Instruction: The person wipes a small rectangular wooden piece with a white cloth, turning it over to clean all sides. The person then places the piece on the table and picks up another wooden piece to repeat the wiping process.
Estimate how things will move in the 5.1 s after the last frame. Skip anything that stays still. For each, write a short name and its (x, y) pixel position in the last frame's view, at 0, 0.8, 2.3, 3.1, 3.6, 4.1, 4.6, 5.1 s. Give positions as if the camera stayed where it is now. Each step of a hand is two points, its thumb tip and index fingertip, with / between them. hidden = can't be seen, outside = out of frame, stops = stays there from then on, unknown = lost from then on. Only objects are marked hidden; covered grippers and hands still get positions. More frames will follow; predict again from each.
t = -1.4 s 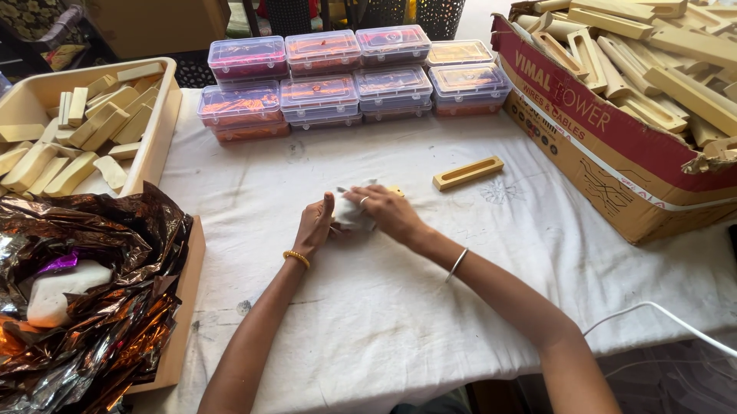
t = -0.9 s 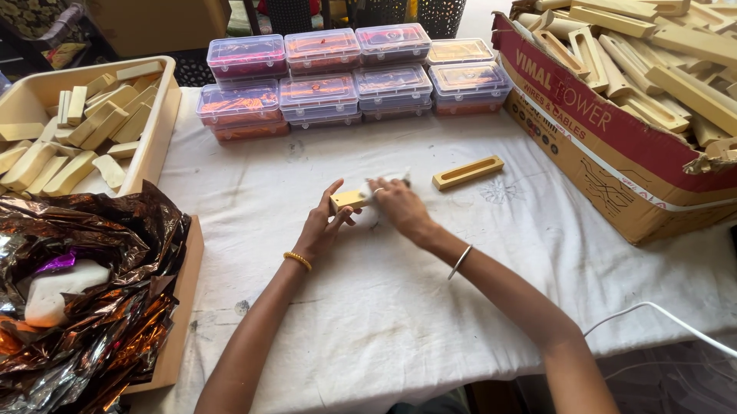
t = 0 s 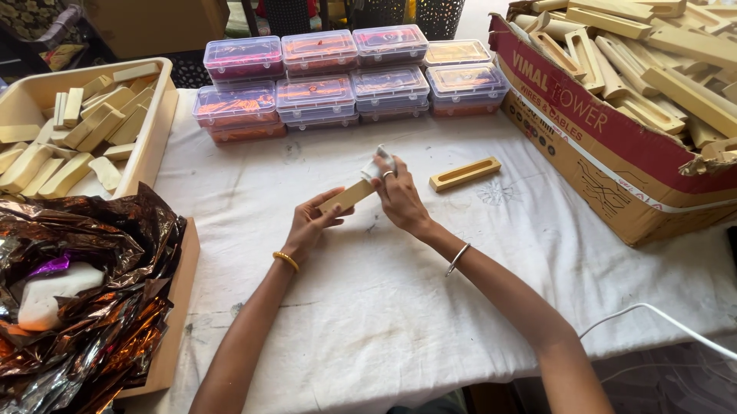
slotted rectangular wooden piece: (350, 195) (359, 202) (357, 215) (362, 207) (367, 216) (353, 203) (351, 208) (365, 201)
white wiping cloth: (379, 166) (386, 203) (366, 166) (380, 209) (392, 212) (377, 179) (363, 200) (346, 207)
left hand: (338, 205)/(341, 188) (342, 208)/(356, 190) (373, 218)/(359, 202) (366, 218)/(351, 214) (369, 227)/(355, 220) (350, 219)/(337, 201) stops
right hand: (373, 177)/(375, 154) (382, 173)/(371, 186) (352, 189)/(357, 162) (363, 179)/(370, 183) (374, 186)/(375, 204) (366, 188)/(377, 180) (364, 204)/(364, 199) (339, 218)/(336, 208)

